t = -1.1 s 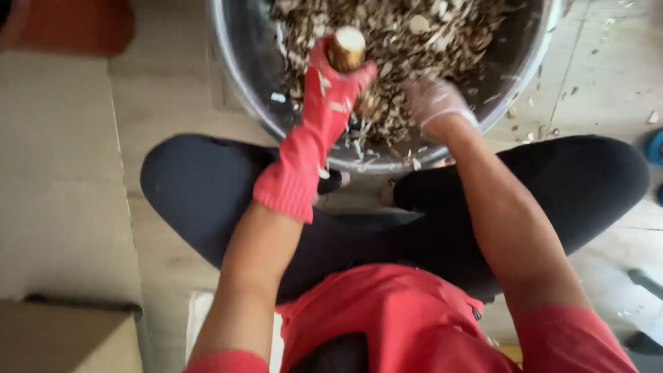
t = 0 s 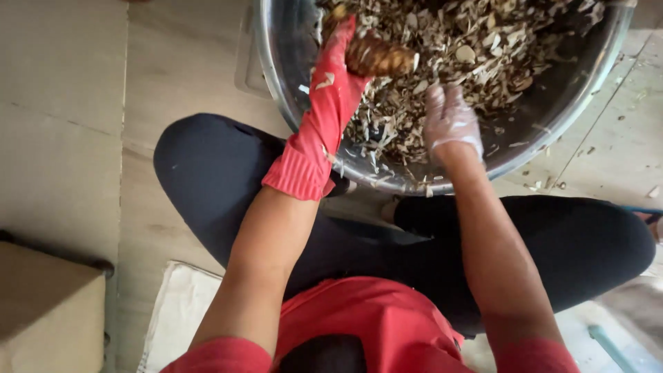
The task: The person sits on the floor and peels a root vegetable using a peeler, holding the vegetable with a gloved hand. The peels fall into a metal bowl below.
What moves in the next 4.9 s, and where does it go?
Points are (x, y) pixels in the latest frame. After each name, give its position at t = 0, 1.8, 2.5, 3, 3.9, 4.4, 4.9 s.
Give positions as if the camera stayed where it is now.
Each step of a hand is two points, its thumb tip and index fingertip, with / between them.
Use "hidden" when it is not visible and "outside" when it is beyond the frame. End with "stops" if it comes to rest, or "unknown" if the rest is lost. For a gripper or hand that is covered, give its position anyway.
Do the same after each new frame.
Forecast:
brown root vegetable: (379, 59) (393, 99) (401, 96) (402, 112) (406, 102) (403, 99) (400, 99)
metal peeler with yellow handle: hidden (397, 101) (446, 61) (433, 90) (430, 85) (433, 84) (434, 79)
left hand: (353, 22)/(354, 18) (375, 63)/(380, 53) (439, 54)/(440, 44) (436, 47)/(427, 39) (434, 51)/(437, 31) (416, 52)/(421, 31) (412, 59)/(424, 31)
right hand: (434, 84)/(453, 83) (421, 117)/(421, 121) (450, 103)/(457, 109) (442, 118)/(449, 122) (438, 116)/(445, 118) (443, 117)/(447, 123) (448, 111)/(453, 115)

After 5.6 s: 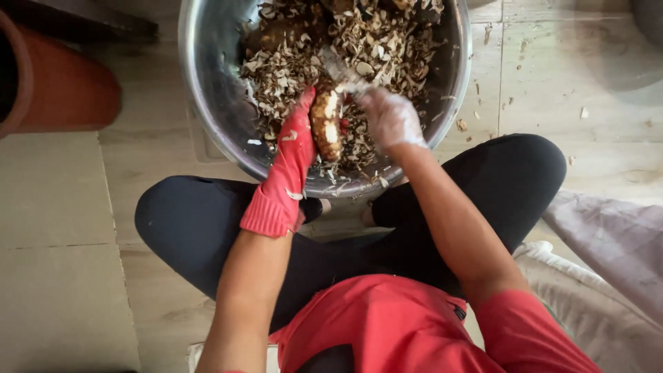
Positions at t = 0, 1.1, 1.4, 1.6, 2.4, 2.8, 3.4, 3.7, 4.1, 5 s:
brown root vegetable: (327, 123) (326, 141) (326, 144) (325, 127) (331, 126) (324, 129) stops
metal peeler with yellow handle: (343, 75) (340, 83) (346, 84) (326, 108) (311, 128) (304, 141) (329, 123) (331, 111) (353, 91) (330, 106)
left hand: (310, 78)/(335, 87) (298, 101)/(336, 113) (315, 102)/(337, 114) (307, 102)/(329, 118) (308, 95)/(323, 96) (304, 106)/(329, 114) (309, 86)/(326, 80) (315, 102)/(325, 98) (308, 94)/(332, 103) (313, 101)/(335, 111)
right hand: (356, 106)/(363, 104) (359, 118)/(371, 115) (357, 118)/(371, 121) (354, 129)/(369, 128) (345, 142)/(355, 136) (335, 150)/(346, 142) (358, 138)/(372, 135) (361, 129)/(368, 123) (364, 113)/(372, 114) (354, 126)/(361, 124)

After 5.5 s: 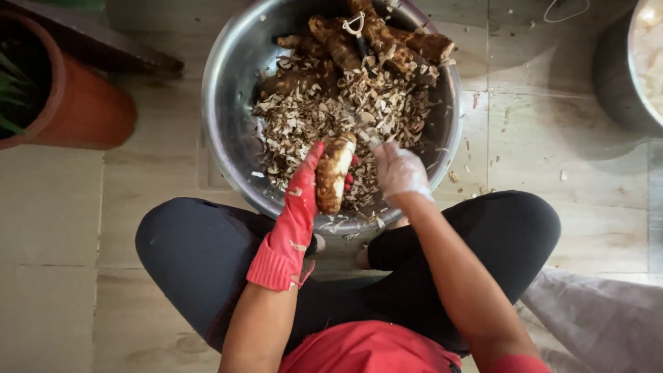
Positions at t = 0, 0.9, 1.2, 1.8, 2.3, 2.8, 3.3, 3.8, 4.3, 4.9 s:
brown root vegetable: (334, 173) (332, 175) (335, 176) (333, 177) (333, 176) (324, 166) (316, 168) (322, 169) (334, 176) (334, 179)
metal peeler with yellow handle: (362, 130) (352, 130) (350, 131) (342, 142) (341, 150) (347, 131) (324, 158) (337, 143) (351, 135) (353, 134)
left hand: (321, 135)/(346, 149) (319, 138)/(345, 154) (324, 143)/(347, 158) (326, 148)/(337, 144) (328, 146)/(333, 136) (314, 139)/(335, 139) (300, 139)/(321, 144) (312, 137)/(330, 151) (330, 142)/(343, 153) (335, 151)/(340, 152)
right hand: (377, 151)/(383, 153) (365, 160)/(368, 162) (365, 159)/(372, 166) (356, 169)/(365, 168) (360, 164)/(365, 166) (361, 157)/(366, 161) (347, 176)/(353, 173) (349, 169)/(361, 170) (360, 160)/(370, 165) (369, 157)/(373, 162)

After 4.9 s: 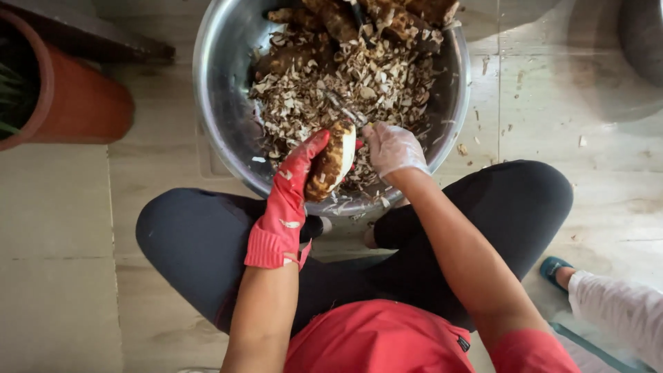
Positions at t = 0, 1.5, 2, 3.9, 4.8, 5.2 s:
brown root vegetable: (331, 161) (327, 155) (331, 159) (314, 146) (317, 151) (312, 142)
metal peeler with yellow handle: (348, 112) (345, 107) (347, 112) (314, 147) (329, 126) (316, 146)
left hand: (330, 131)/(337, 132) (329, 127)/(335, 117) (327, 135)/(343, 118) (308, 125)/(322, 120) (309, 121)/(311, 117) (292, 134)/(298, 123)
right hand: (366, 135)/(372, 140) (366, 132)/(369, 137) (368, 130)/(375, 136) (338, 164)/(346, 153) (341, 151)/(353, 157) (345, 154)/(343, 152)

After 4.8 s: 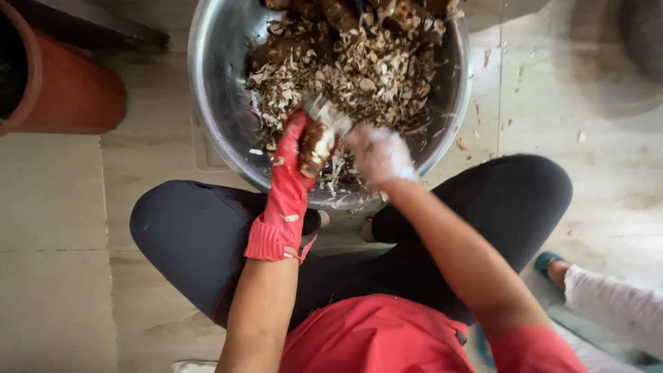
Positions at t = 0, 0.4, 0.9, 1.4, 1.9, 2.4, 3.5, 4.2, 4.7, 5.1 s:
brown root vegetable: (317, 143) (313, 134) (304, 132) (318, 140) (305, 133) (320, 140) (323, 144) (328, 156) (319, 141) (324, 143)
metal peeler with yellow handle: (330, 117) (317, 138) (323, 144) (347, 111) (319, 139) (337, 114) (318, 145) (343, 103) (315, 149) (341, 100)
left hand: (309, 111)/(312, 108) (292, 125)/(298, 113) (287, 105)/(283, 103) (304, 108)/(311, 111) (280, 108)/(294, 102) (299, 112)/(320, 108) (317, 116)/(324, 118) (330, 127)/(334, 114) (316, 106)/(325, 103) (314, 115)/(322, 103)
right hand: (342, 143)/(354, 149) (346, 146)/(344, 145) (347, 160)/(362, 160) (355, 139)/(367, 146) (335, 160)/(348, 158) (345, 138)/(356, 141) (346, 151)/(359, 150) (358, 131)/(366, 135) (346, 149)/(355, 152) (351, 141)/(366, 144)

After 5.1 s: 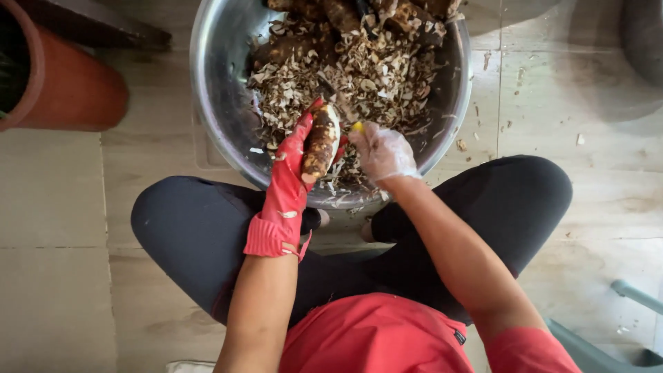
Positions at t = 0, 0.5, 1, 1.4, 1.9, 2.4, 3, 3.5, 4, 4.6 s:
brown root vegetable: (321, 143) (299, 132) (303, 133) (299, 140) (296, 129) (308, 136) (304, 136) (306, 128) (299, 128) (292, 131)
metal peeler with yellow handle: (338, 100) (311, 146) (307, 143) (316, 129) (300, 153) (321, 121) (323, 120) (338, 121) (319, 167) (318, 162)
left hand: (311, 116)/(319, 104) (271, 105)/(297, 101) (274, 112)/(299, 106) (272, 112)/(291, 104) (270, 116)/(291, 102) (281, 111)/(308, 103) (276, 108)/(302, 110) (273, 98)/(306, 102) (270, 98)/(293, 95) (258, 111)/(281, 102)
right hand: (348, 141)/(363, 144) (329, 165)/(332, 155) (327, 163)/(332, 162) (331, 151)/(344, 154) (326, 168)/(328, 162) (338, 148)/(348, 146) (333, 151)/(342, 148) (350, 142)/(354, 135) (347, 179)/(360, 172) (339, 179)/(347, 171)

